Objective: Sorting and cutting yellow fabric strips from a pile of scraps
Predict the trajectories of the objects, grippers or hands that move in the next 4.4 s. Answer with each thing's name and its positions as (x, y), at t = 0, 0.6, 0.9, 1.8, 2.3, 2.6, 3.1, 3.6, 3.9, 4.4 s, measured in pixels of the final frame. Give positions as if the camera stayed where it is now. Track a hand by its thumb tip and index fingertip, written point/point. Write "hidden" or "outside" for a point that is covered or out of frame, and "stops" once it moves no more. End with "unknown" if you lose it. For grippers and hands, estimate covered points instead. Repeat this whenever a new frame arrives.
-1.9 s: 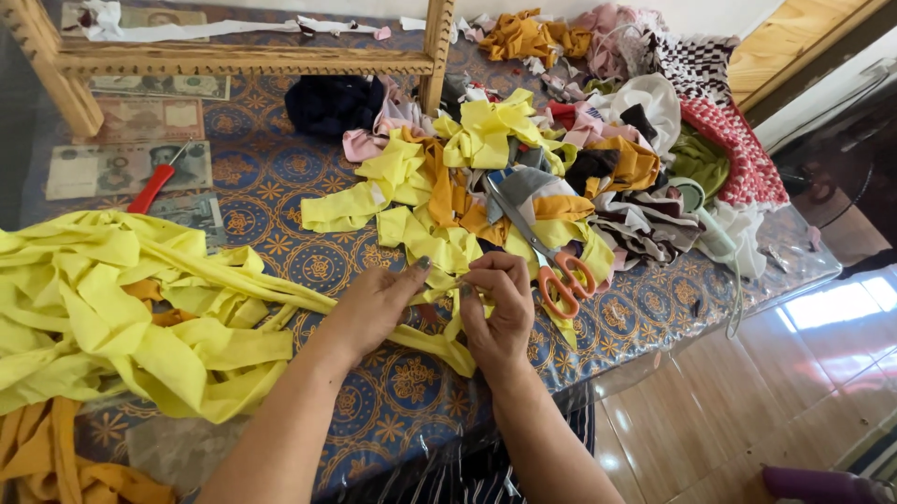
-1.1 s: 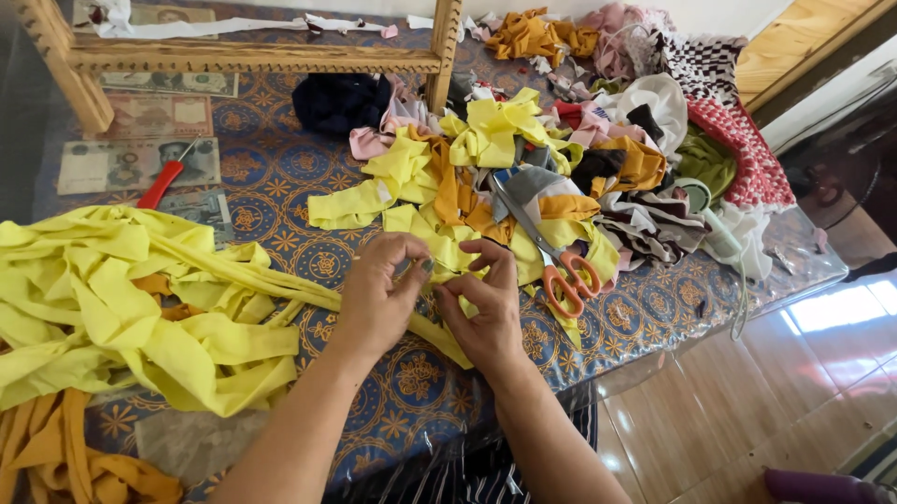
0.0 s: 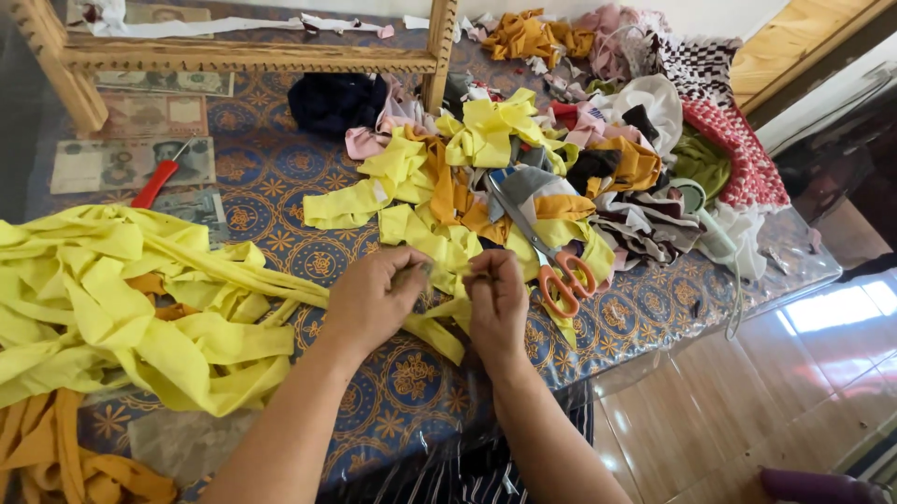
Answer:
long yellow fabric strip: (429, 322) (427, 318) (429, 313) (421, 313) (415, 319) (406, 314) (408, 313) (420, 311) (428, 311) (416, 305)
left hand: (416, 275)/(428, 277) (424, 276)/(437, 280) (416, 266)/(424, 275) (417, 271)/(422, 277) (415, 267)/(419, 266) (402, 257)/(410, 259) (416, 259)/(420, 265) (422, 272)/(424, 269) (419, 277)/(421, 275) (417, 266)/(421, 257)
right hand: (479, 278)/(473, 269) (453, 276)/(443, 285) (482, 264)/(463, 276) (451, 284)/(438, 277) (424, 293)/(427, 300) (413, 299)/(422, 312) (419, 302)/(427, 314) (447, 282)/(453, 280) (461, 269)/(469, 253) (554, 285)/(569, 273)

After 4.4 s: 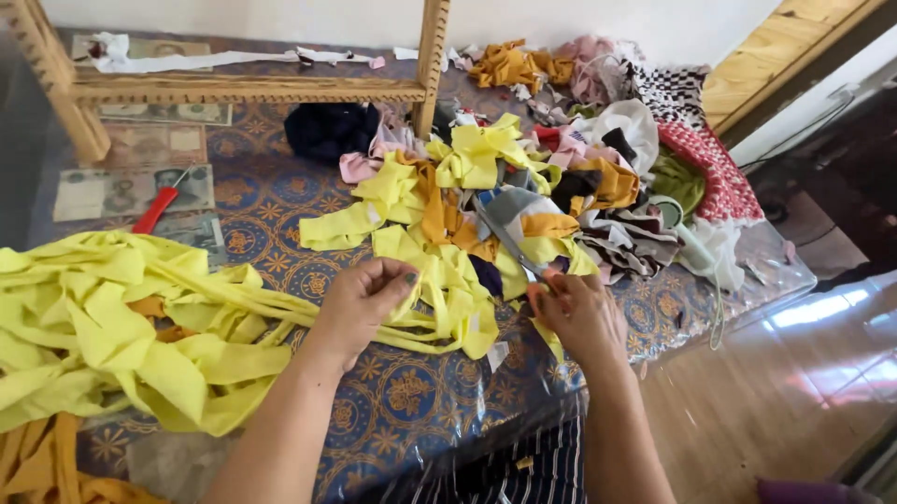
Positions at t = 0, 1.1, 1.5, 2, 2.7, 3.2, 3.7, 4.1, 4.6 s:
orange-handled scissors: (530, 270) (476, 330) (487, 312) (482, 285) (511, 270) (467, 322) (465, 321) (519, 270) (533, 288)
long yellow fabric strip: (412, 319) (412, 329) (414, 332) (428, 327) (439, 327) (401, 312) (411, 323) (406, 313) (343, 343)
left hand: (412, 281)/(416, 273) (425, 298)/(424, 287) (423, 290)/(421, 275) (437, 303)/(434, 289) (447, 328)/(449, 315) (401, 264)/(400, 263) (419, 287)/(416, 281) (401, 266)/(407, 265) (476, 319)/(503, 301)
right hand: (543, 297)/(557, 285) (484, 365)/(498, 357) (470, 363)/(478, 342) (444, 325)/(461, 307) (469, 308)/(486, 296) (455, 357)/(466, 338) (455, 360)/(470, 342) (520, 308)/(528, 293) (558, 321)/(567, 305)

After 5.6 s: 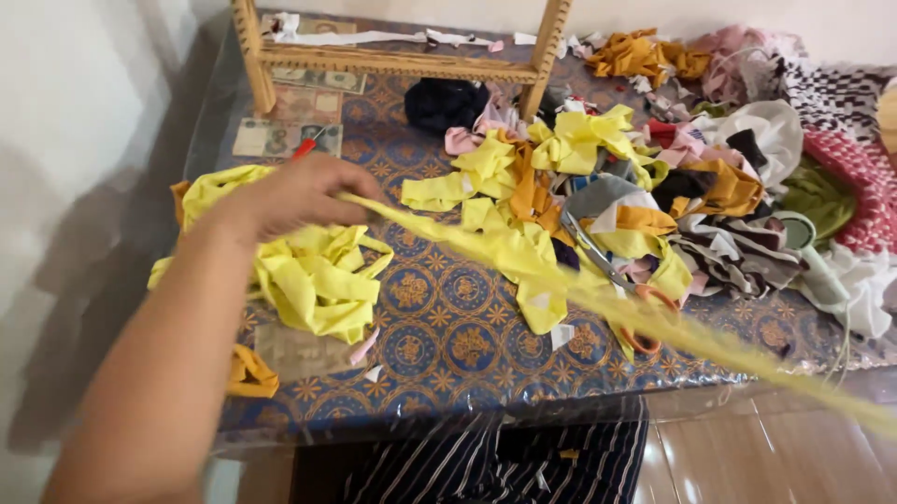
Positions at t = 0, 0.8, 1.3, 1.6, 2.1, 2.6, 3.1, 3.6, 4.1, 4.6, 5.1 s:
long yellow fabric strip: (519, 263) (417, 322) (463, 326) (307, 175) (420, 190) (431, 193) (392, 179) (420, 182) (405, 217) (459, 240) (456, 242)
short yellow fabric scrap with white tag: (535, 280) (535, 280) (535, 280) (507, 272) (511, 267) (522, 275) (537, 277) (677, 305) (626, 273) (566, 291) (536, 290)
left hand: (367, 223)/(376, 210) (179, 101)/(169, 107) (443, 216)/(457, 199) (258, 58)/(280, 38) (475, 221)/(470, 189) (490, 221)/(472, 209) (277, 116)/(286, 99) unknown

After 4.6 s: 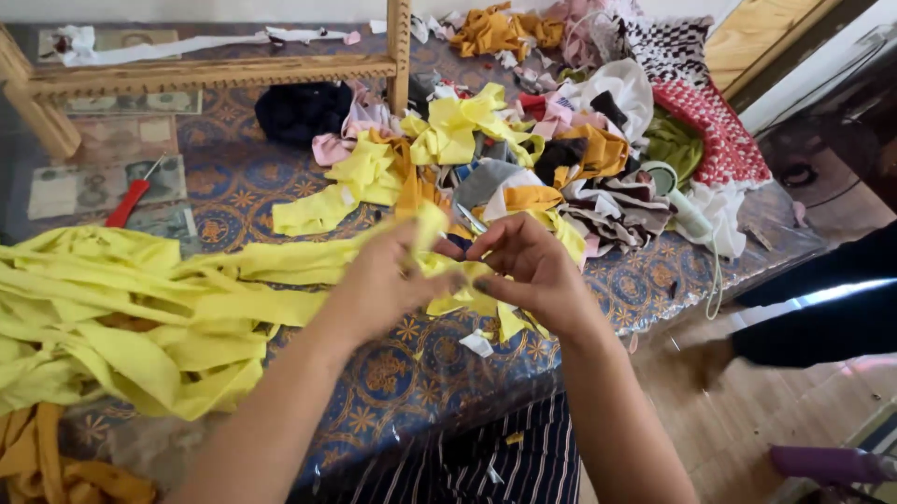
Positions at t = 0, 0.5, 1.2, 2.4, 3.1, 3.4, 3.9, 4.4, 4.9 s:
orange-handled scissors: (476, 227) (476, 227) (476, 227) (496, 253) (535, 223) (476, 210) (459, 200) (492, 233) (456, 340)
long yellow fabric strip: (343, 256) (345, 256) (356, 254) (343, 254) (339, 251) (334, 249) (336, 253) (319, 252) (331, 251)
short yellow fabric scrap with white tag: (465, 291) (446, 297) (458, 283) (441, 280) (436, 278) (437, 276) (438, 271) (420, 273) (426, 271)
left hand: (449, 276)/(444, 250) (432, 272)/(439, 260) (446, 282)/(450, 283) (421, 246)/(422, 262) (425, 250)/(413, 270) (433, 253)/(418, 275) (432, 258)/(434, 264) (415, 243)/(414, 248) (419, 255)/(428, 242)
right hand: (475, 286)/(482, 239) (471, 306)/(469, 283) (489, 265)/(485, 254) (536, 294)/(556, 281) (550, 274)/(579, 241) (467, 273)/(484, 265) (453, 252)/(473, 240) (499, 290)/(501, 290) (494, 385)/(496, 397)

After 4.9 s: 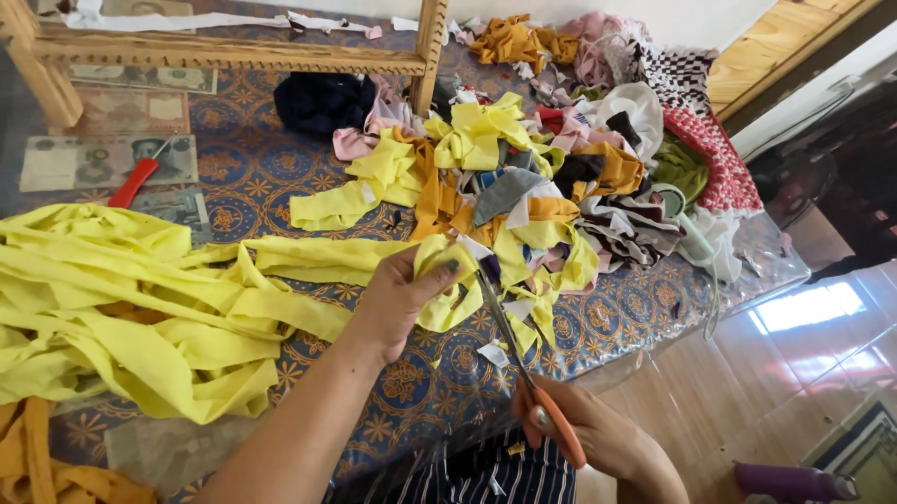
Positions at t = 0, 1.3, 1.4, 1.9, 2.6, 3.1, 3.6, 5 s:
orange-handled scissors: (524, 372) (512, 344) (509, 344) (513, 345) (549, 251) stops
short yellow fabric scrap with white tag: (451, 287) (452, 289) (453, 289) (457, 288) (460, 287) (465, 301) (465, 294) (453, 301)
left hand: (454, 272)/(460, 258) (464, 285)/(469, 273) (467, 288)/(469, 280) (478, 305)/(478, 296) (474, 308)/(475, 288) (473, 301)/(463, 283) (466, 275)/(463, 274) (448, 267)/(453, 227)
right hand: (526, 411)/(521, 422) (523, 381)/(513, 395) (521, 382)/(513, 398) (530, 389)/(508, 390) (498, 301)/(495, 278) (531, 275)/(532, 262) (515, 280)/(510, 282) (489, 290)/(483, 289)

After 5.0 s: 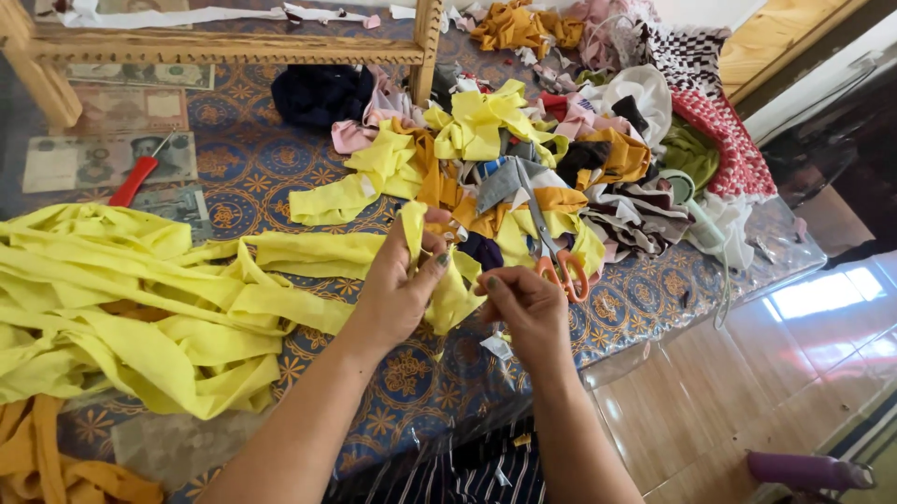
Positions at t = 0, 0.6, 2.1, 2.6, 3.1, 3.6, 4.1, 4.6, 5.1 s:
long yellow fabric strip: (362, 256) (367, 254) (372, 255) (340, 259) (359, 259) (366, 257) (368, 257) (377, 258) (388, 270)
short yellow fabric scrap with white tag: (453, 293) (465, 288) (463, 289) (454, 292) (463, 288) (466, 287) (471, 288) (480, 293) (491, 292)
left hand: (445, 259)/(450, 217) (453, 266)/(456, 212) (454, 288)/(451, 269) (436, 253)/(438, 249) (455, 266)/(454, 264) (469, 277)/(469, 260) (469, 281)/(477, 242) (491, 295)/(488, 245) (468, 290)/(475, 276)
right hand: (489, 281)/(483, 280) (520, 265)/(513, 261) (471, 281)/(465, 274) (496, 278)/(502, 260) (480, 287)/(504, 278) (478, 289)/(504, 279) (484, 285)/(497, 276) (501, 285)/(498, 280) (530, 266)/(527, 265)

